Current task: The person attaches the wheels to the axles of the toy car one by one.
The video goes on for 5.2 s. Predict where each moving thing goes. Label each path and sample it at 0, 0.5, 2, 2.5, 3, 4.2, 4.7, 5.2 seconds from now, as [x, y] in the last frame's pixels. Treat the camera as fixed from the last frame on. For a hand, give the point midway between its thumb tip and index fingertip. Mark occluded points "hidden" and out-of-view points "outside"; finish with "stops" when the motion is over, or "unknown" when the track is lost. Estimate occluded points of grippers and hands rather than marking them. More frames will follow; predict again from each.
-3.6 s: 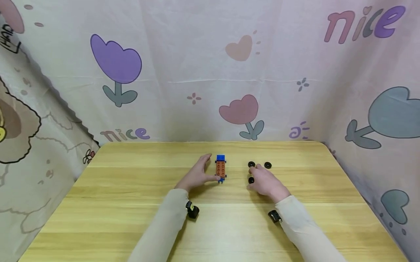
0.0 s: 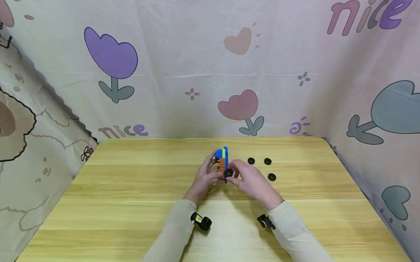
black toy wheel: [272, 177] [272, 177] [272, 177] [272, 177] [272, 177] [272, 177] [264, 170] [251, 166]
right hand: [223, 176] [223, 175] [227, 174] [227, 176] [260, 174] [268, 180] [261, 172] [247, 169]

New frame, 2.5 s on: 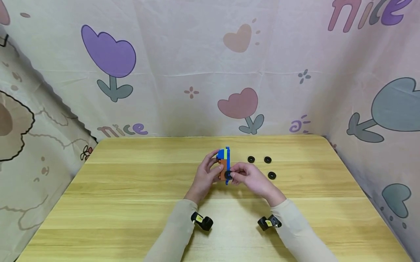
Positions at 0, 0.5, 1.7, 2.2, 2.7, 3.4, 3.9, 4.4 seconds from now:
black toy wheel: [272, 175] [272, 175] [272, 176] [264, 169] [250, 165] [237, 162] [234, 161] [231, 161]
right hand: [227, 175] [260, 173] [268, 178] [261, 171] [246, 168] [232, 164] [229, 163] [227, 162]

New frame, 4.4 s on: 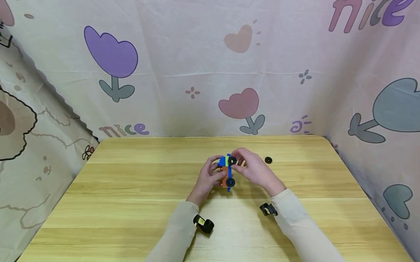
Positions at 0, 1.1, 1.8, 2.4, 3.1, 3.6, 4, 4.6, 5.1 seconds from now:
blue and orange toy car: [226, 172] [224, 173] [224, 174] [223, 169] [219, 160] [219, 160] [222, 160] [225, 164] [227, 167]
black toy wheel: [230, 183] [227, 185] [228, 186] [229, 179] [228, 167] [229, 166] [233, 160] stops
black toy wheel: [232, 161] [228, 162] [228, 163] [227, 158] [219, 148] [219, 148] [218, 148] [218, 155] hidden
left hand: [220, 165] [220, 161] [220, 162] [216, 157] [209, 152] [207, 151] [208, 154] [217, 162] [221, 168]
right hand: [228, 162] [225, 161] [225, 161] [226, 159] [221, 169] [221, 167] [230, 160] [234, 159] [234, 161]

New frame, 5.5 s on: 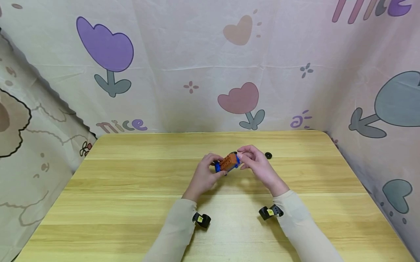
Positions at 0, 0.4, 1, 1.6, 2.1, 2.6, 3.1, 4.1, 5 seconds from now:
blue and orange toy car: [227, 163] [227, 166] [224, 167] [221, 168] stops
black toy wheel: [234, 153] hidden hidden [225, 156] stops
black toy wheel: [251, 155] [251, 155] [251, 155] [251, 155] [251, 155] [252, 156] [252, 158] [251, 158] [242, 162]
right hand: [235, 154] [231, 156] [225, 159] [247, 156] [250, 155] [248, 158] [248, 159] [246, 160] [238, 164]

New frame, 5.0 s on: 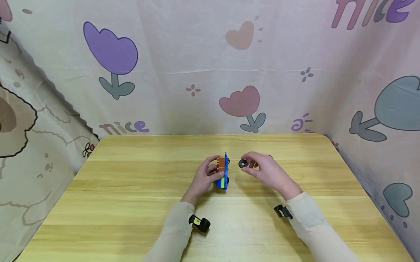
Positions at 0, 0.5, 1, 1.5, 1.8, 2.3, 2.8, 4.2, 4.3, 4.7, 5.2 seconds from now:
black toy wheel: [243, 164] [239, 164] [234, 164] [230, 163] [229, 163] [227, 163] [228, 165] [230, 158] [229, 158] [226, 157] [225, 156]
right hand: [239, 166] [235, 166] [230, 166] [226, 165] [225, 165] [223, 164] [225, 164] [229, 158] [231, 158] [244, 159] [266, 158]

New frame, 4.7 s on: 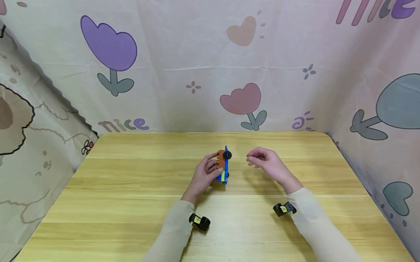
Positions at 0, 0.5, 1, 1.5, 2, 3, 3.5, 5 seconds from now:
black toy wheel: [270, 156] [270, 156] [270, 156] [270, 156] [270, 158] [265, 160] [260, 165] [246, 175]
right hand: [245, 158] [267, 157] [270, 159] [267, 159] [267, 160] [262, 163] [257, 168] [242, 177]

